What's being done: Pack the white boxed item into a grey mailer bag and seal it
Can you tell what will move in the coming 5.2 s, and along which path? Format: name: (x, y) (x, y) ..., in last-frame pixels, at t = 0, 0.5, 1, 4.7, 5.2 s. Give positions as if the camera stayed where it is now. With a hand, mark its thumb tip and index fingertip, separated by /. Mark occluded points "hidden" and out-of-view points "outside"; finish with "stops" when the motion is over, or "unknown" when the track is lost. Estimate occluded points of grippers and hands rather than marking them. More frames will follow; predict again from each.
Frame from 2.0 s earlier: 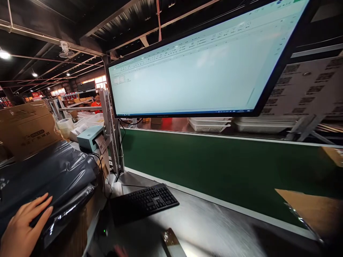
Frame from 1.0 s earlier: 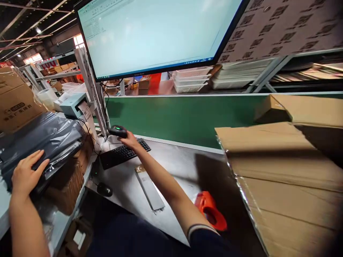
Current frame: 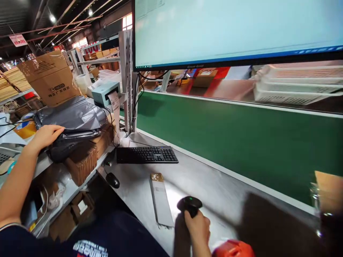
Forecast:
black barcode scanner: (190, 207) (206, 213) stops
flat white box with gold end: (161, 201) (175, 220) (198, 253) hidden hidden
grey plastic mailer bag: (72, 121) (72, 134) (139, 164) (181, 170) (158, 201)
left hand: (62, 130)/(63, 131) (87, 160)/(86, 157) (158, 190)/(157, 191) (152, 140)/(152, 144) (131, 207)/(122, 206)

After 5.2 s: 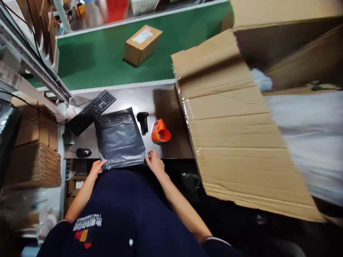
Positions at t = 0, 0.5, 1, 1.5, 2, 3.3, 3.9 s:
grey plastic mailer bag: (120, 139) (118, 137) (118, 138) (121, 138) (121, 138) (117, 134) (117, 131)
left hand: (109, 160)/(104, 165) (108, 175)/(107, 176) (107, 170)/(105, 173) (100, 172)/(101, 173) (92, 163)/(91, 155) (94, 143)/(97, 143) (99, 132)/(94, 130)
right hand: (145, 156)/(147, 152) (106, 171)/(104, 173) (104, 169)/(103, 171) unknown

